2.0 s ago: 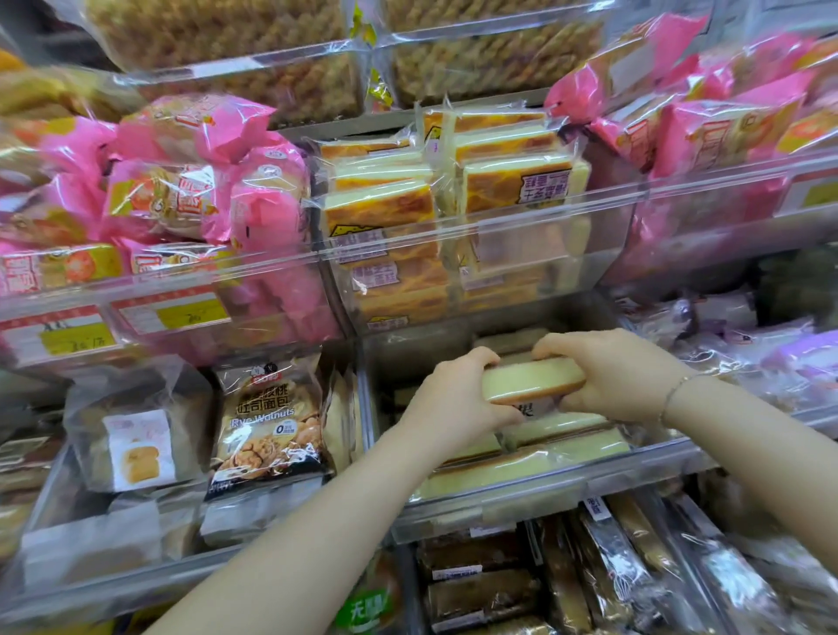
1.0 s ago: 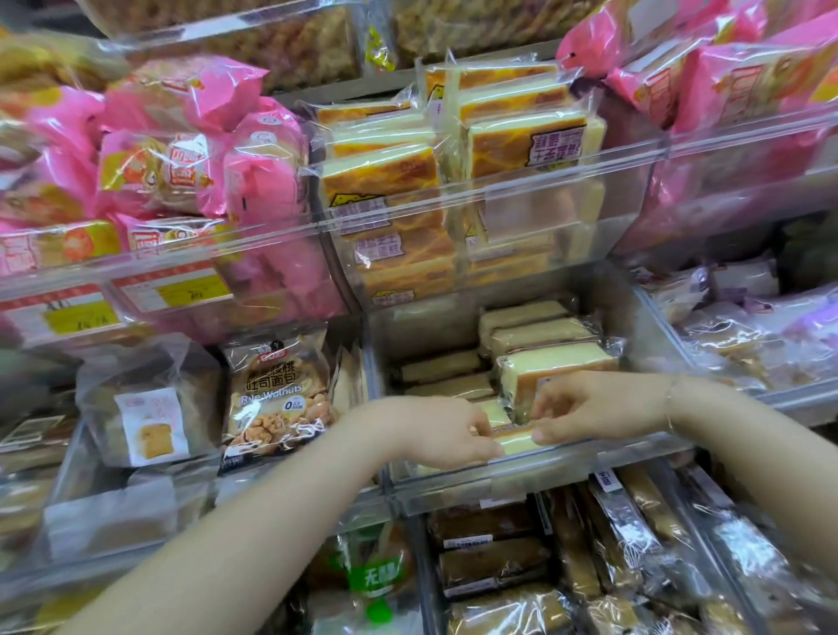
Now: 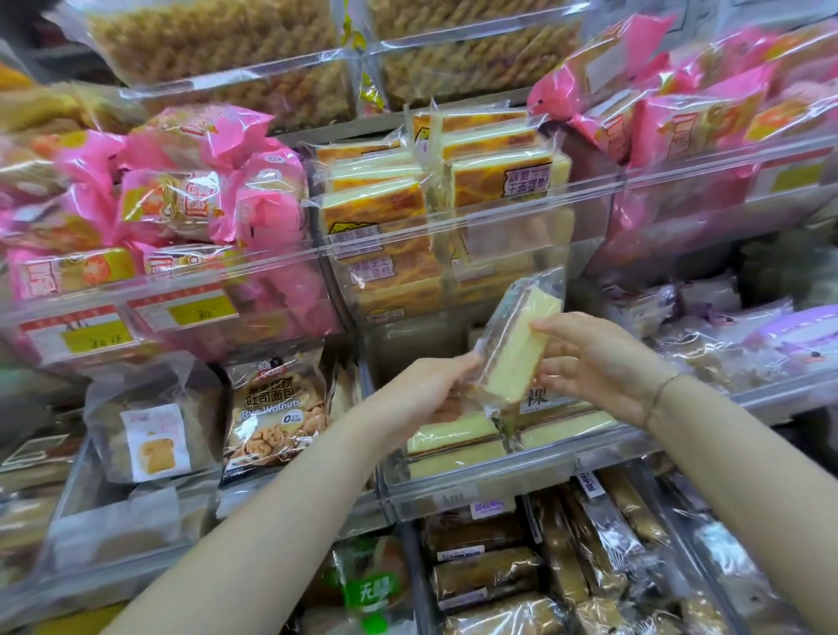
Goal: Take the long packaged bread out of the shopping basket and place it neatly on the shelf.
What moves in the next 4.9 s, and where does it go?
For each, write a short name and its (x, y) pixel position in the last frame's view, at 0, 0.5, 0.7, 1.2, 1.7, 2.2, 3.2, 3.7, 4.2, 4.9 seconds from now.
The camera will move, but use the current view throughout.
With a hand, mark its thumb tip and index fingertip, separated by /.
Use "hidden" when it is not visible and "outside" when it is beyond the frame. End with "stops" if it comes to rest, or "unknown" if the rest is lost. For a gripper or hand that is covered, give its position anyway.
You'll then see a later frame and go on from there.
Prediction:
long wrapped yellow bread: (519, 340) (479, 351) (487, 341) (506, 351) (553, 404) (540, 407) stops
left hand: (482, 350)/(496, 372) (492, 366)/(489, 350) (497, 363)/(502, 341) (507, 397)/(492, 352) (523, 433)/(480, 368) (473, 375)/(461, 363) (507, 321)/(484, 309) outside outside outside
right hand: (527, 327)/(519, 326) (541, 348)/(531, 307) (529, 362)/(511, 340) (578, 338)/(567, 297) (584, 406)/(558, 369) (570, 406)/(534, 342) (547, 390)/(556, 316) unknown

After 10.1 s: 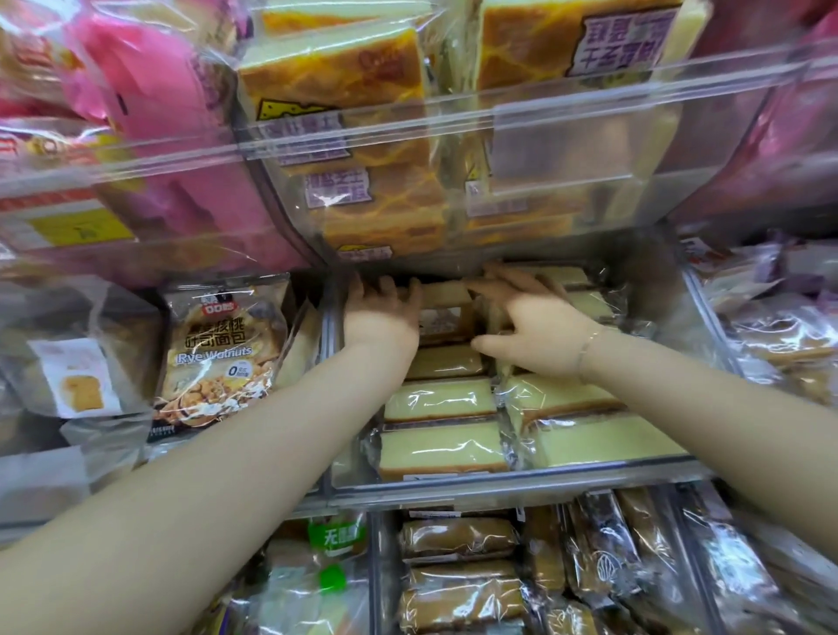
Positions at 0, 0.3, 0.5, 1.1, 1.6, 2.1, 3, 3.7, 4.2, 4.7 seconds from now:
long wrapped yellow bread: (546, 348) (546, 348) (546, 348) (546, 348) (546, 348) (559, 347) (545, 347) (565, 347) (575, 345) hidden
long wrapped yellow bread: (563, 397) (563, 397) (563, 397) (563, 397) (563, 397) (563, 397) (563, 397) (563, 397) (574, 384) hidden
long wrapped bread with white label: (435, 312) (439, 311) (443, 310) (412, 308) (418, 311) (418, 311) (418, 311) (418, 311) (418, 311) hidden
left hand: (402, 308)/(408, 268) (403, 319)/(414, 270) (410, 318)/(417, 262) (433, 309)/(449, 270) (490, 313)/(492, 324) (515, 318)/(515, 331) (507, 303)/(480, 315) (542, 355)/(492, 316) (557, 379)/(536, 404) outside
right hand: (470, 335)/(463, 277) (526, 309)/(529, 267) (525, 313)/(528, 269) (490, 310)/(480, 283) (550, 290)/(528, 263) (609, 349)/(564, 318) (571, 313)/(570, 285) (629, 386)/(573, 331) (613, 397)/(595, 359) outside

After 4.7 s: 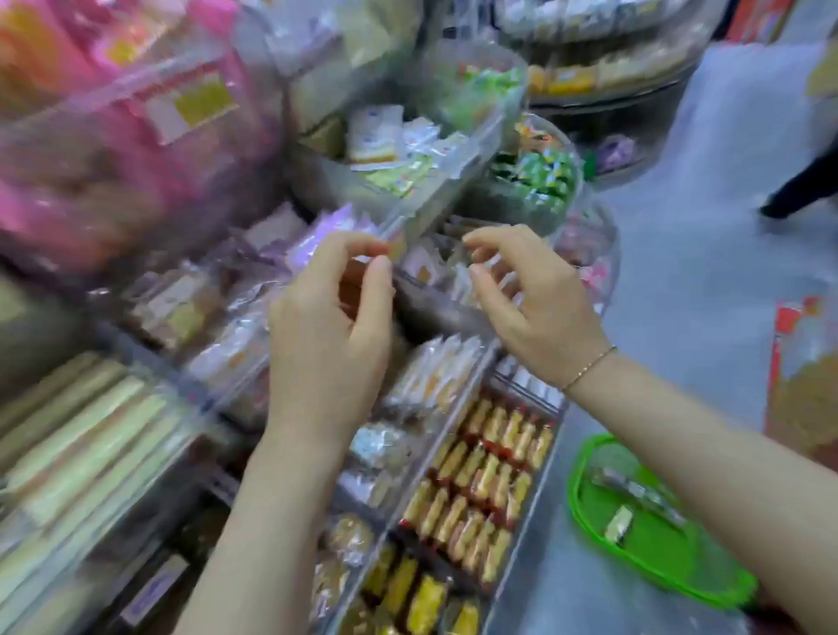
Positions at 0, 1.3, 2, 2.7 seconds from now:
long wrapped bread with printed back: (618, 482) (618, 482) (626, 490) (618, 513)
long wrapped bread with printed back: (661, 507) (660, 510) (674, 519) (614, 483)
left hand: (377, 257)/(387, 255) (631, 535)/(612, 516) (621, 520)/(623, 501) (618, 542)/(616, 524)
right hand: (474, 262)/(462, 241) (665, 521)/(675, 511) (667, 520)/(665, 518) (623, 490)/(618, 472)

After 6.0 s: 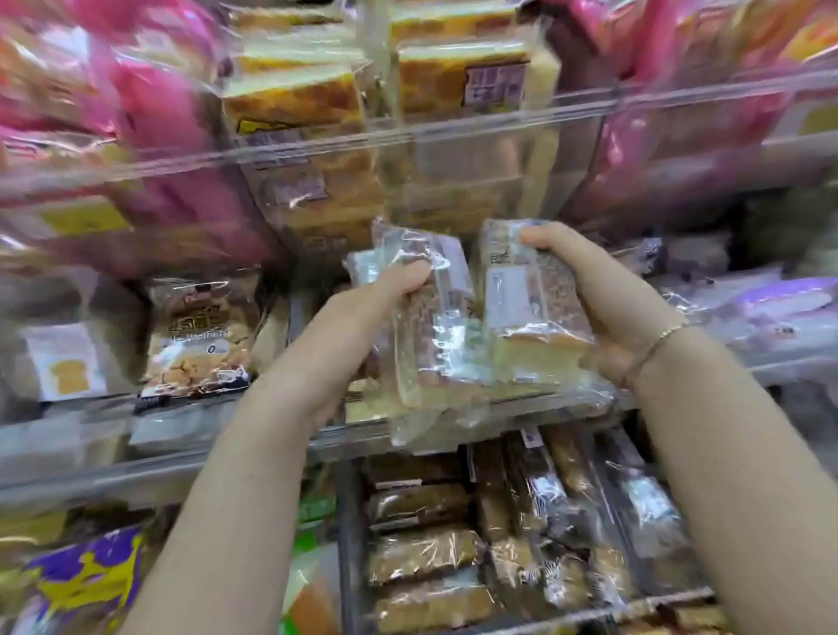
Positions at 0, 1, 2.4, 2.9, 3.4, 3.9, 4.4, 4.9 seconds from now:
long wrapped yellow bread: (429, 318) (524, 305) hidden hidden (450, 295) stops
long wrapped bread with printed back: (369, 295) (457, 280) (453, 301) (469, 279) (490, 265) (455, 261) (408, 237) (385, 318)
long wrapped bread with printed back: (530, 299) (511, 264) (524, 275) stops
long wrapped yellow bread: hidden hidden (380, 307) (386, 311) (397, 330) (402, 324) hidden hidden
left hand: (439, 265)/(441, 289) (428, 239)/(447, 246) (374, 341)/(352, 304) (374, 340)/(354, 301) (362, 327)/(379, 297) (385, 337)/(395, 276) (438, 292)/(391, 217) (394, 310)/(408, 313)
right hand: (512, 235)/(493, 252) (515, 204)/(531, 204) (463, 311)/(445, 260) (457, 278)/(479, 266) (479, 259)/(503, 252) (446, 250)/(456, 240) (450, 196)/(434, 215) (398, 254)/(391, 256)

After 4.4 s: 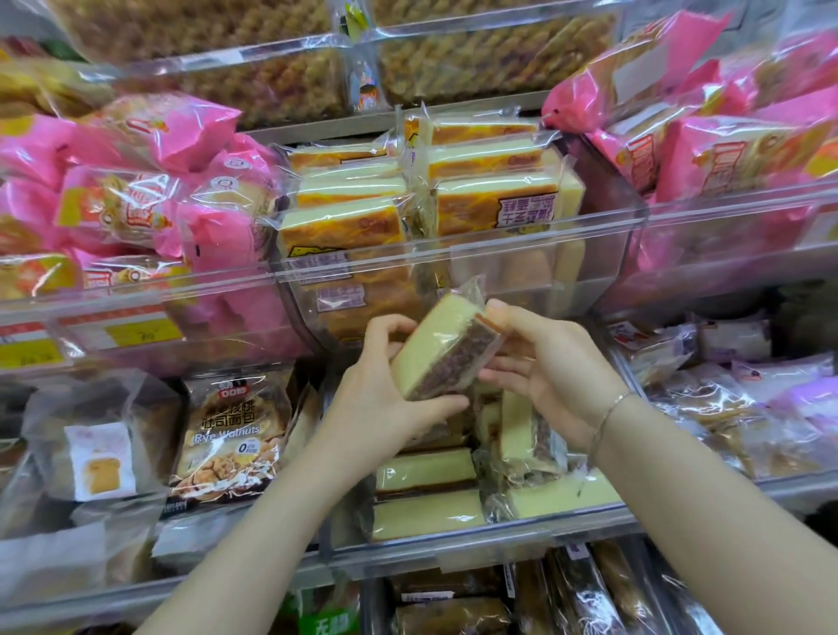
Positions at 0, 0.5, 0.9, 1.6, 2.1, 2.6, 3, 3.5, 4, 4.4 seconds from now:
long wrapped yellow bread: (524, 429) (524, 429) (524, 429) (524, 429) (524, 429) (524, 429) (524, 429) (524, 429) (486, 426) (495, 438)
long wrapped bread with printed back: (445, 348) (424, 433) (379, 416) (380, 406) (400, 426) (417, 425) (421, 441) (421, 439) (436, 437) (421, 458)
left hand: (476, 402)/(428, 325) (434, 427)/(445, 423) (373, 404)/(409, 443) (418, 454)/(413, 408) (385, 455)/(393, 390) (385, 440)/(392, 414) (393, 441)/(394, 401) (397, 457)/(399, 396) (423, 456)/(439, 392) (442, 399)/(440, 363)
right hand: (485, 307)/(469, 322) (436, 367)/(428, 365) (426, 377)/(413, 350) (392, 442)/(395, 382) (421, 435)/(396, 395) (429, 440)/(420, 410) (425, 458)/(401, 394) (418, 459)/(408, 395) (459, 449)/(487, 368) (532, 386)/(550, 385)

